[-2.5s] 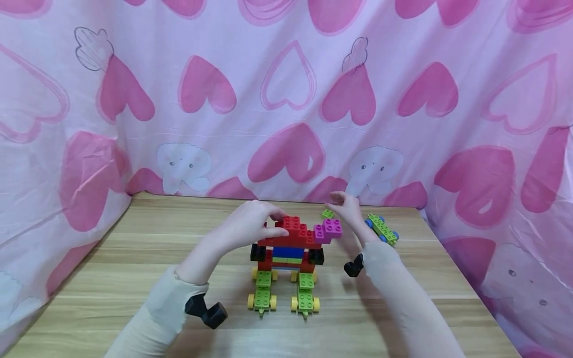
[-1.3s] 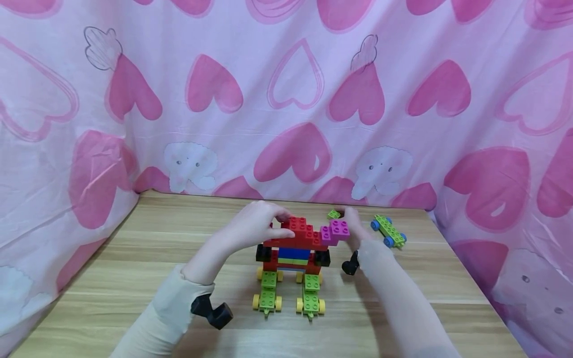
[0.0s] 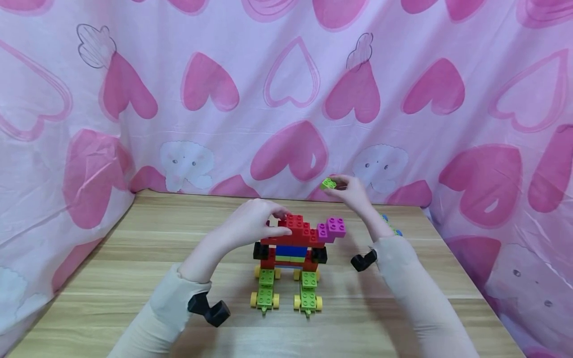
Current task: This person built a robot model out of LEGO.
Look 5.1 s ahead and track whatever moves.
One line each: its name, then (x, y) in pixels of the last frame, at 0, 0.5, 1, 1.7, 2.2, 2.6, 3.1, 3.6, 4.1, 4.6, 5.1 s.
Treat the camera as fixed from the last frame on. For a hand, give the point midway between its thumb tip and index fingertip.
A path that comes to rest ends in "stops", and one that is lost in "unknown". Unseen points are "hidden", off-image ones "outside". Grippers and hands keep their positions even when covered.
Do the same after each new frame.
small lime green square brick: (329, 184) (313, 182) (300, 200) (296, 214) stops
right hand: (327, 184) (312, 183) (297, 202) (293, 217) (293, 218) (292, 219) (292, 220) (293, 221) (293, 221) (295, 218) (350, 188)

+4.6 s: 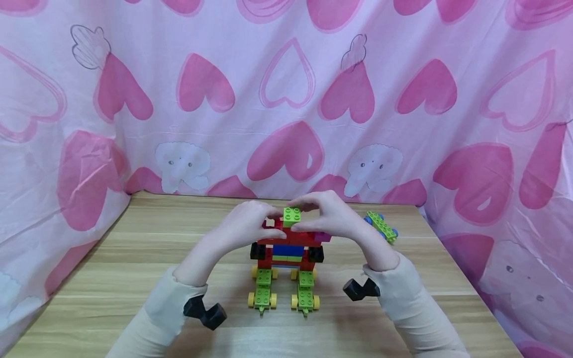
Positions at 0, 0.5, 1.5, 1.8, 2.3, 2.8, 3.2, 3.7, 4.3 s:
green car base with blue wheels: (381, 227) (381, 227) (381, 227) (381, 227) (379, 225) (380, 226) (377, 217) (362, 197) (329, 175)
left hand: (286, 228) (287, 221) (287, 223) (288, 223) (288, 224) (287, 223) (288, 224) (285, 213) (274, 184)
right hand: (291, 217) (345, 188) (388, 212) (385, 219) (381, 225) (382, 226) (378, 217) (366, 195) (331, 174)

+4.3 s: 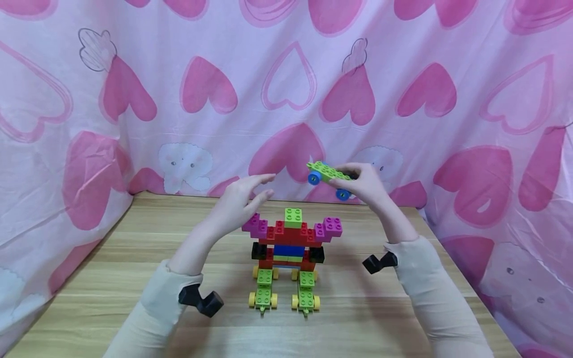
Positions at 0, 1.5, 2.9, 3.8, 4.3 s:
green car base with blue wheels: (330, 176) (292, 208) stops
left hand: (275, 185) (284, 201) (285, 205) (274, 199) (242, 192)
right hand: (332, 175) (290, 209) (291, 212) (311, 186) (359, 177)

